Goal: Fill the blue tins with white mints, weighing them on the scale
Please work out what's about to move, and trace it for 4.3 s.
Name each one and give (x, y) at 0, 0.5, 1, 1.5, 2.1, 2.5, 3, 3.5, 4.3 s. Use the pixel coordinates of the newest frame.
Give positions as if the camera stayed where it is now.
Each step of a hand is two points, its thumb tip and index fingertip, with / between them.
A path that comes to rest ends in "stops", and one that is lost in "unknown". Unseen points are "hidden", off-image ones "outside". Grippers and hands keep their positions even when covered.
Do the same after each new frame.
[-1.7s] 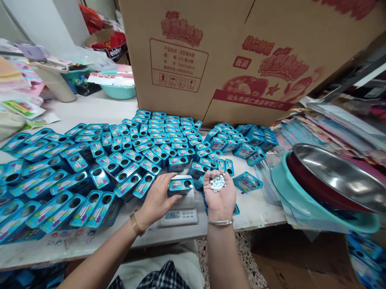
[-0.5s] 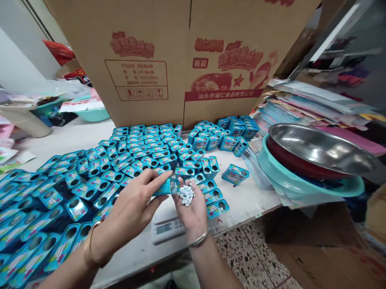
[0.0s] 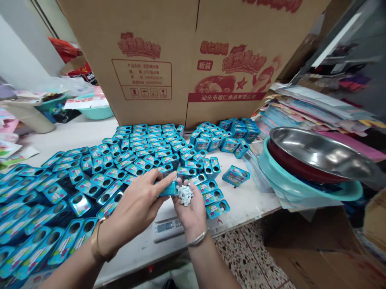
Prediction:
handful of white mints: (185, 194) (200, 190) (207, 189) (204, 189) (192, 180) (189, 180) (210, 184) (218, 189) (196, 194)
left hand: (167, 196)/(179, 174) (166, 196)/(162, 183) (134, 197)/(121, 178) (138, 201)/(133, 185) (175, 197)/(173, 179) (176, 196)/(176, 181) (153, 197)/(148, 178) (154, 203)/(152, 186) (167, 199)/(163, 188)
right hand: (188, 183)/(187, 181) (205, 178)/(204, 178) (209, 177)/(211, 179) (205, 175)/(207, 178) (197, 167)/(196, 171) (196, 166)/(192, 170) (209, 170)/(213, 174) (218, 176)/(222, 180) (201, 181)/(200, 182)

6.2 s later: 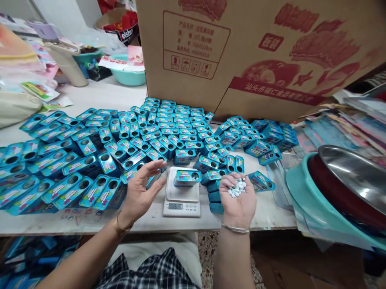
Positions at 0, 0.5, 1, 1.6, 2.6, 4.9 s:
blue mint tin: (261, 181) (261, 181) (261, 181) (261, 181) (261, 181) (303, 186)
handful of white mints: (237, 188) (228, 182) (222, 174) (229, 179) (227, 180) (324, 251)
left hand: (165, 179)/(163, 163) (187, 183)/(190, 166) (221, 181)/(223, 181) (203, 170)/(205, 170) (202, 172)/(206, 168) (296, 191)/(300, 178)
right hand: (243, 176)/(244, 179) (236, 171)/(236, 173) (224, 164)/(224, 164) (236, 171)/(238, 171) (234, 171)/(236, 172) (334, 245)/(341, 247)

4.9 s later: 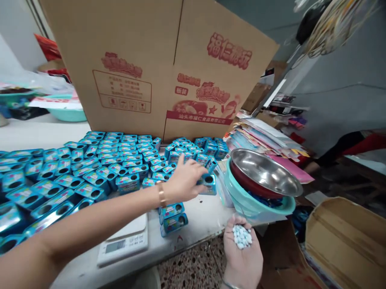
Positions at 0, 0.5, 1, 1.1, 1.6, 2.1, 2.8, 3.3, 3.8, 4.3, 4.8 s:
blue mint tin: (206, 184) (121, 206) (119, 206) (119, 206) (119, 206) (122, 205) (115, 204) (109, 203) (109, 203) hidden hidden
handful of white mints: (242, 236) (195, 217) (162, 204) (158, 200) (145, 192) (139, 191) (144, 191) (148, 190) (148, 193) (143, 196) (145, 192)
left hand: (204, 189)/(206, 178) (125, 211)/(128, 198) (49, 228)/(25, 196) (47, 235)/(30, 205) (102, 218)/(103, 193) (127, 209)/(129, 195) (119, 206)/(121, 194) (112, 193)/(116, 193) (100, 204)/(104, 196) (128, 203)/(139, 194) (138, 197)/(145, 193)
right hand: (246, 228)/(249, 227) (198, 204)/(200, 205) (165, 190)/(165, 193) (162, 186)/(161, 189) (150, 178)/(150, 182) (149, 175)/(146, 179) (153, 175)/(150, 179) (156, 175)/(153, 179) (157, 179)/(153, 180) (151, 183)/(145, 183) (153, 179)/(149, 181)

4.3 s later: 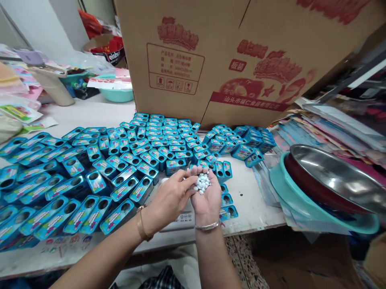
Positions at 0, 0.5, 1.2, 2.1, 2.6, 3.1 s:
left hand: (195, 189)/(202, 181) (200, 184)/(205, 181) (188, 182)/(195, 178) (192, 180)/(193, 180) (193, 184)/(194, 181) (192, 179)/(194, 178)

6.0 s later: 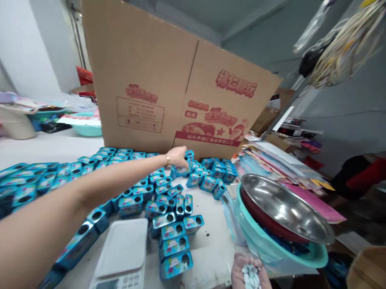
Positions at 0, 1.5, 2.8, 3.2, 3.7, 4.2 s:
blue mint tin: (183, 167) (119, 234) (126, 229) (126, 229) (126, 229) (123, 230)
blue mint tin: (189, 160) outside outside stops
handful of white mints: hidden (174, 250) (141, 215) (143, 215) (140, 213) (154, 211)
left hand: (188, 165)/(187, 155) outside/(85, 273) (126, 237)/(132, 219) (126, 237)/(132, 220) (125, 238)/(131, 220) (119, 242)/(128, 218)

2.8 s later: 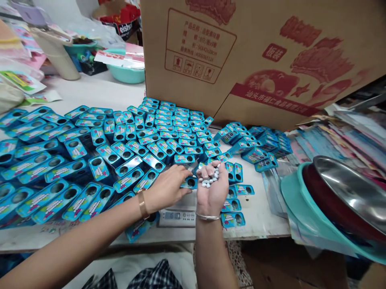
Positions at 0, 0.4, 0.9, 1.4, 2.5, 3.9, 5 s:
blue mint tin: (188, 183) (188, 183) (189, 183) (187, 184) (186, 184) (191, 181) (197, 192)
handful of white mints: (210, 177) (212, 178) (210, 176) (223, 176) (232, 199) (222, 201) (202, 195)
left hand: (190, 190)/(193, 176) (190, 190)/(193, 177) (191, 191)/(192, 177) (187, 193)/(191, 175) (180, 191)/(185, 174) (190, 188)/(192, 175) (192, 193)/(205, 189)
right hand: (223, 162)/(216, 166) (225, 162)/(218, 165) (221, 163)/(215, 166) (229, 165)/(227, 170) (239, 184)/(241, 189) (227, 189)/(229, 188) (205, 182)/(206, 181)

